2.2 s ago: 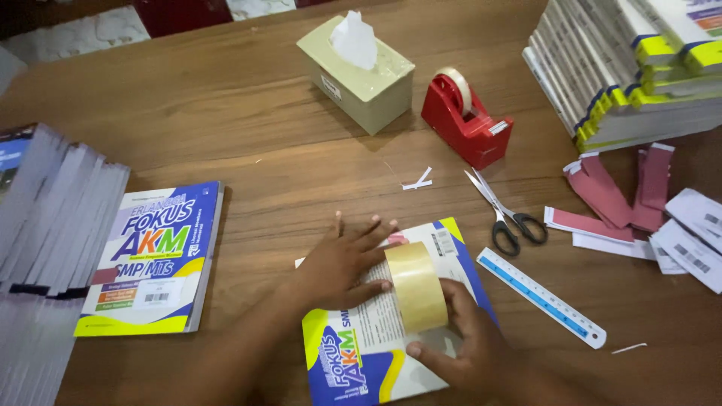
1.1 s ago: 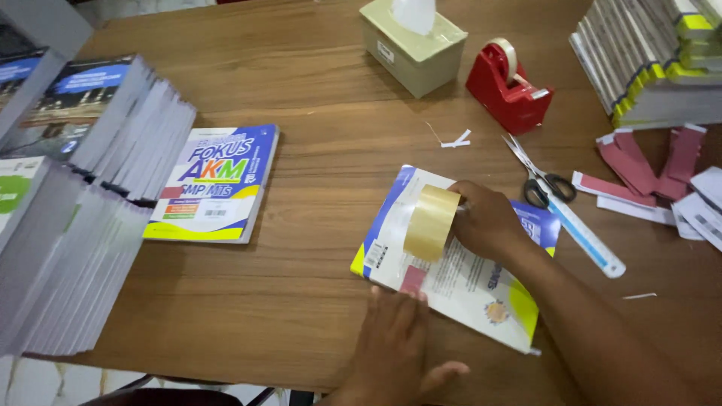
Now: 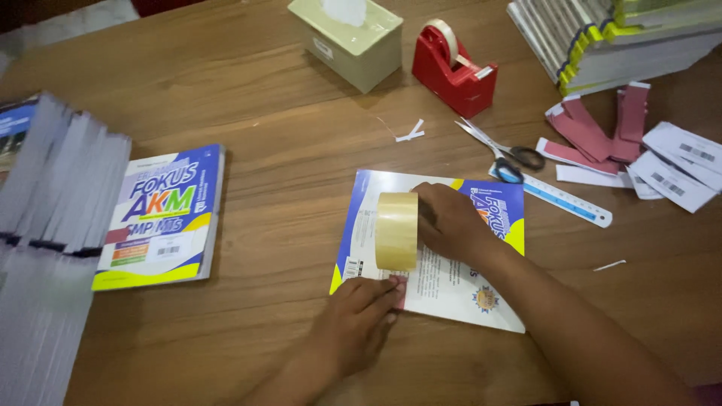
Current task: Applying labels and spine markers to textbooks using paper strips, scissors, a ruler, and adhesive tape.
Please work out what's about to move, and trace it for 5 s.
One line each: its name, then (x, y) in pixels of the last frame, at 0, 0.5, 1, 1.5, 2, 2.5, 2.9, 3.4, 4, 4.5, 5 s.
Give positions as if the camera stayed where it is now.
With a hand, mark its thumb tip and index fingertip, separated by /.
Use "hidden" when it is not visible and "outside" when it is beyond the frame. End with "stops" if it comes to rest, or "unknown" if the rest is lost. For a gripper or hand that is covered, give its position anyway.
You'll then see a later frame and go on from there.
Fokus AKM textbook with white, blue and yellow back cover: (431, 248) (415, 223) stops
roll of clear yellowish packing tape: (397, 231) (375, 225) (393, 212) (393, 212) (393, 212) (393, 212) (393, 212) (376, 222) (373, 219) (366, 219) (364, 217)
black-handled scissors: (500, 152) (500, 152) (500, 152) (502, 146) (511, 114) (449, 181) (454, 228) (477, 188) (458, 212) (487, 267) (440, 265)
left hand: (394, 317)/(402, 295) (403, 309)/(404, 275) (402, 309)/(387, 275) (482, 233)/(476, 202) (433, 160)/(421, 134) (427, 163)/(428, 139) (387, 152)/(389, 145) (402, 268)/(368, 180) (397, 250)/(360, 181) (391, 247)/(357, 185) (387, 242)/(356, 186)
right hand: (409, 216)/(414, 210) (391, 210)/(393, 195) (432, 191)/(432, 174) (506, 181)/(519, 160) (563, 135)/(539, 139) (515, 185)/(484, 191) (487, 260)/(456, 247) (505, 209)/(466, 207) (469, 252)/(453, 232) (517, 300)/(510, 259) (474, 297)/(473, 262)

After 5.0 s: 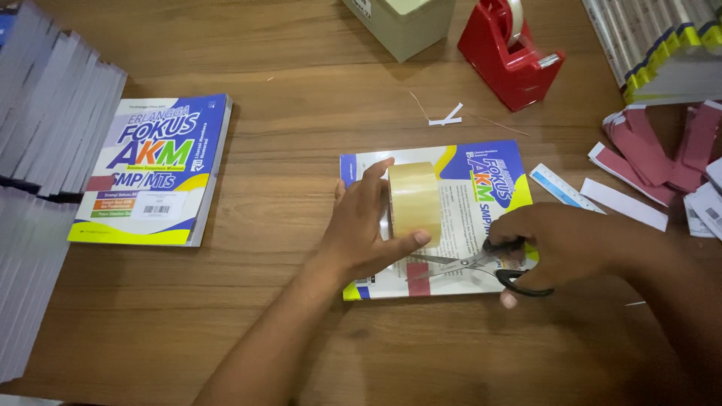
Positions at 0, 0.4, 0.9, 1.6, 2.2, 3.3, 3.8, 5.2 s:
roll of clear yellowish packing tape: (414, 204) (414, 204) (414, 204) (413, 204) (413, 200) (459, 90) (446, 93) (446, 93)
black-handled scissors: (474, 263) (468, 262) (467, 261) (467, 262) (468, 256) (566, 141) (563, 141) (555, 137)
left hand: (427, 234)/(397, 163) (428, 236)/(396, 162) (428, 236)/(395, 162) (429, 234)/(394, 161) (426, 229)/(395, 160) (457, 139)/(468, 48) (431, 210)/(424, 152) (385, 206)/(403, 194)
right hand: (510, 304)/(512, 265) (507, 298)/(518, 263) (503, 295)/(516, 262) (508, 286)/(510, 264) (504, 283)/(511, 267) (593, 168)/(590, 148) (568, 180)/(571, 160) (430, 231)/(445, 235)

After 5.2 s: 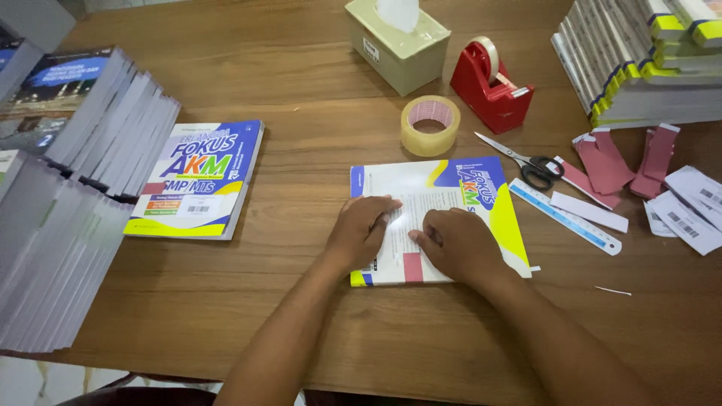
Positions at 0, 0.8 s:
left hand: (381, 217)/(397, 208) (452, 299)/(448, 255)
right hand: (420, 238)/(434, 242) (530, 187)/(533, 188)

